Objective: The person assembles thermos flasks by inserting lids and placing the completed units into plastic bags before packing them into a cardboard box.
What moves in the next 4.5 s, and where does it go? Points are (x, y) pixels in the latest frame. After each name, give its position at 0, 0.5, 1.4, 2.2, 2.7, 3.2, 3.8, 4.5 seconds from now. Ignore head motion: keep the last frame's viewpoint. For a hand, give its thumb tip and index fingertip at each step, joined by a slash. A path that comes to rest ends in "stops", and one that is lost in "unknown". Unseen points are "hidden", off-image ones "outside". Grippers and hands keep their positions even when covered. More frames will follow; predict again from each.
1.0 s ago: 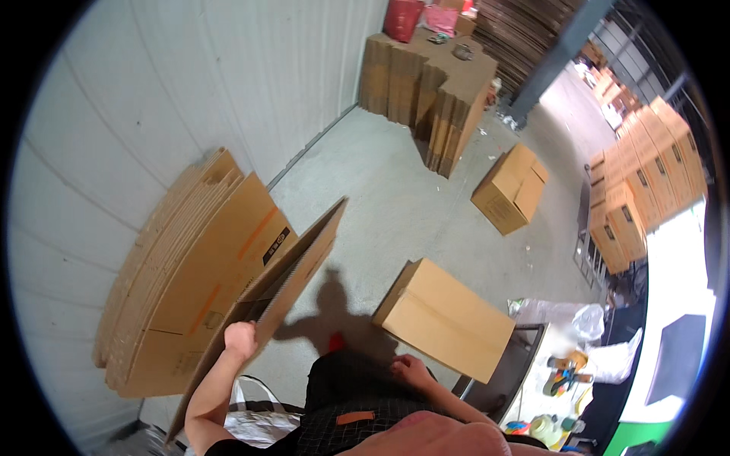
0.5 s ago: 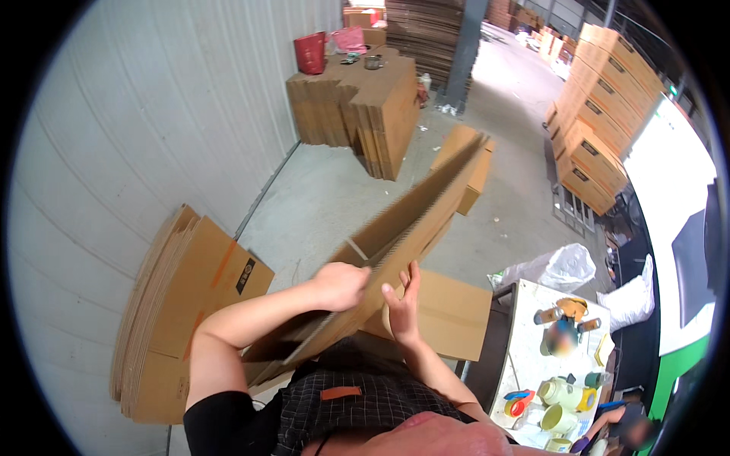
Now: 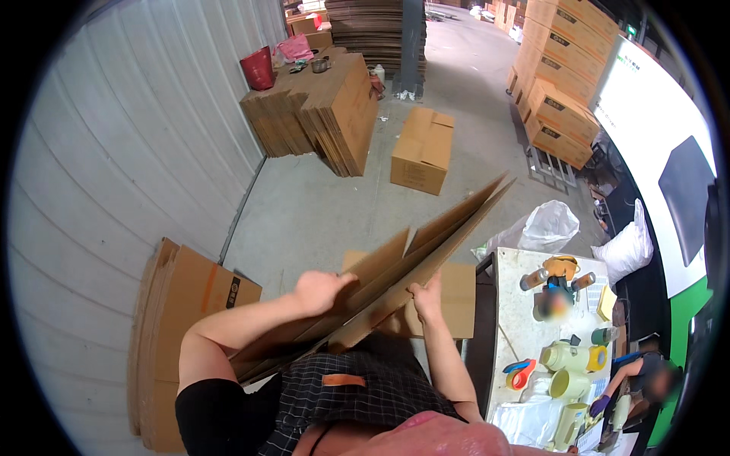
large brown cardboard box: (382, 283) (445, 238) (398, 254) (413, 284) (435, 282) (416, 300) (411, 283) (378, 250)
red and blue tape dispenser: (520, 373) (520, 373) (520, 373) (520, 373) (520, 373) (517, 377) (409, 288) (372, 230)
left hand: (337, 290)/(354, 278) (375, 194)/(378, 179) (359, 314)/(362, 308) (354, 286)/(354, 275) (399, 293)/(422, 276) (363, 281)/(390, 254) (376, 274)/(384, 251) (336, 201)/(334, 203)
right hand: (413, 284)/(432, 258) (527, 236)/(534, 216) (523, 350)/(541, 339) (409, 337)/(427, 321) (466, 264)/(481, 265) (509, 371)/(515, 382) (433, 294)/(432, 301) (380, 230)/(387, 222)

